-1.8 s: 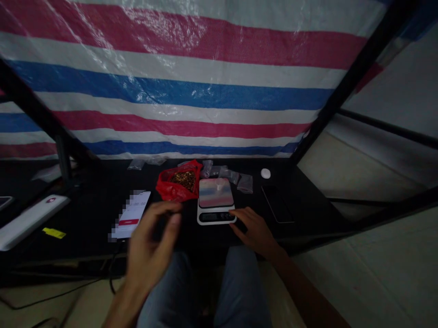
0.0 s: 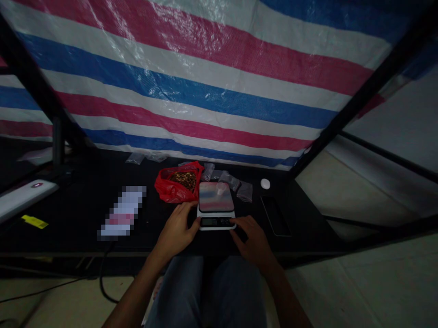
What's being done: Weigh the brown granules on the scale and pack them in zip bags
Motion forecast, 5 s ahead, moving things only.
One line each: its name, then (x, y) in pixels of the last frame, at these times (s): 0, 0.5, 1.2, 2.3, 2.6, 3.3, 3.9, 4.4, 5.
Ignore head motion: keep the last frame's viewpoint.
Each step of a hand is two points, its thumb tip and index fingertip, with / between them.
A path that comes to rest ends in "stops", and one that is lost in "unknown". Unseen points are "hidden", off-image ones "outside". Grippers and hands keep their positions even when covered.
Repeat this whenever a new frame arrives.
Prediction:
red plastic bag of brown granules: (179, 183) (179, 183) (174, 188) (178, 193) (177, 193) (184, 180) stops
left hand: (198, 216)/(201, 204) (182, 206)/(191, 189) (170, 209)/(171, 213) (172, 193)/(179, 188) (174, 196)/(181, 185) (175, 192)/(184, 187) (174, 189)/(180, 191) (216, 187)/(221, 192) (221, 190)/(228, 186)
right hand: (233, 230)/(228, 221) (231, 196)/(231, 184) (211, 181)/(207, 174) (184, 189)/(178, 191) (185, 187)/(180, 190) (217, 188)/(212, 189) (216, 180)/(213, 183) (227, 169)/(225, 172) (225, 172)/(222, 175)

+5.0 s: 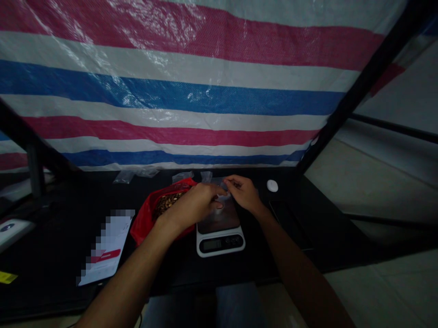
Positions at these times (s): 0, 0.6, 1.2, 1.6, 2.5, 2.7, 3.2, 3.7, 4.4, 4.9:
left hand: (221, 205)/(229, 198) (209, 190)/(214, 191) (178, 213)/(186, 206) (178, 213)/(187, 209) (206, 197)/(213, 201) (216, 202)/(221, 208) (219, 205)/(224, 209) (219, 207)/(229, 205) (218, 205)/(230, 202) (217, 203)/(231, 196)
right hand: (224, 181)/(221, 184) (224, 184)/(222, 188) (219, 225)/(216, 229) (217, 216)/(217, 220) (223, 190)/(223, 196) (225, 191)/(224, 197) (230, 191)/(229, 197) (252, 215)/(247, 215) (228, 202)/(229, 199) (224, 200)/(223, 201)

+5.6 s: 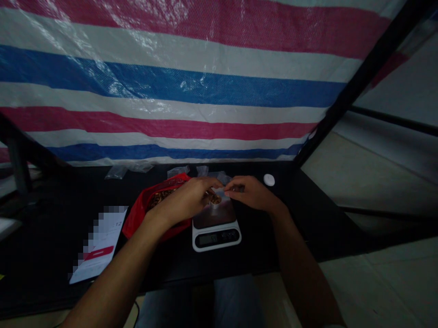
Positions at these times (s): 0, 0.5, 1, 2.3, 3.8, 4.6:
small clear zip bag: hidden hidden hidden (239, 183) (231, 164) (202, 190)
left hand: (211, 197)/(226, 192) (217, 197)/(228, 189) (204, 198)/(211, 194) (214, 195)/(221, 201) (221, 196)/(213, 167) (207, 197)/(205, 181)
right hand: (226, 194)/(223, 196) (226, 186)/(222, 188) (224, 189)/(220, 190) (229, 178)/(227, 182) (241, 174)/(247, 173) (215, 190)/(216, 185)

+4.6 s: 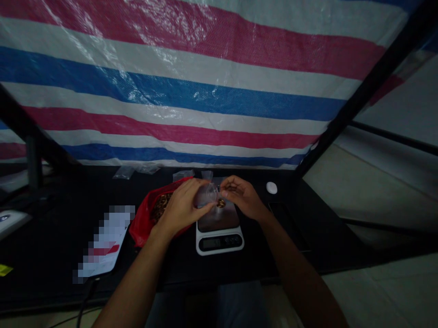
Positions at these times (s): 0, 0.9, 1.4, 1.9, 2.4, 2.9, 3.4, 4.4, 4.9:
small clear plastic cup: (220, 204) (221, 196) (224, 195) (216, 204) (215, 197) (213, 191) (212, 187) (218, 206) (218, 206)
small clear zip bag: (208, 194) (208, 200) (213, 195) (194, 186) (215, 195) (248, 205) (248, 212) (250, 217) (251, 216)
left hand: (212, 202)/(211, 185) (216, 208)/(214, 195) (220, 206)/(219, 194) (198, 181)/(200, 180) (213, 196)/(217, 188) (204, 190)/(208, 181) (205, 188)/(215, 187) (191, 198)/(197, 198) (180, 218)/(189, 204)
right hand: (221, 194)/(222, 190) (221, 205)/(214, 190) (221, 201)/(216, 184) (217, 213)/(212, 199) (226, 192)/(226, 193) (248, 191)/(247, 192) (244, 191)/(239, 188) (247, 200)/(242, 199) (243, 190)/(241, 191)

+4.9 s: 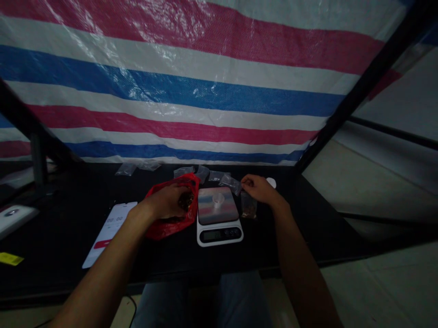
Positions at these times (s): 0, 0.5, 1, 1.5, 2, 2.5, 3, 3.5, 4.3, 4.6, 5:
left hand: (181, 211)/(190, 199) (185, 210)/(194, 201) (182, 197)/(187, 199) (194, 191)/(200, 193) (224, 199)/(231, 199) (222, 199)/(230, 194) (221, 200)/(230, 196) (217, 194)/(226, 170) (206, 198)/(212, 195) (207, 197)/(214, 186) (207, 200)/(212, 203)
right hand: (243, 185)/(241, 186) (240, 185)/(237, 186) (238, 185)/(236, 186) (239, 185)/(235, 186) (239, 185)/(236, 186) (235, 188)/(232, 187) (230, 191)/(226, 193) (221, 195)/(219, 195) (223, 194)/(220, 195) (223, 188)/(220, 190) (224, 188)/(220, 190)

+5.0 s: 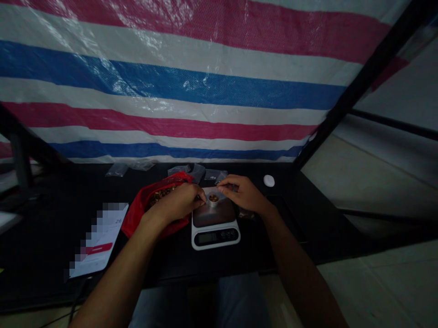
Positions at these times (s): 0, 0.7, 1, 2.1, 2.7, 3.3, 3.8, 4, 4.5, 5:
left hand: (202, 201)/(207, 204) (212, 192)/(218, 190) (177, 209)/(184, 202) (186, 195)/(193, 197) (215, 197)/(221, 203) (209, 194)/(225, 196) (209, 195)/(219, 195) (208, 195)/(217, 196) (208, 196)/(215, 196) (207, 196)/(213, 196)
right hand: (219, 188)/(216, 190) (222, 185)/(218, 188) (223, 184)/(219, 187) (223, 184)/(220, 187) (224, 190)/(219, 192) (220, 197)/(219, 197) stops

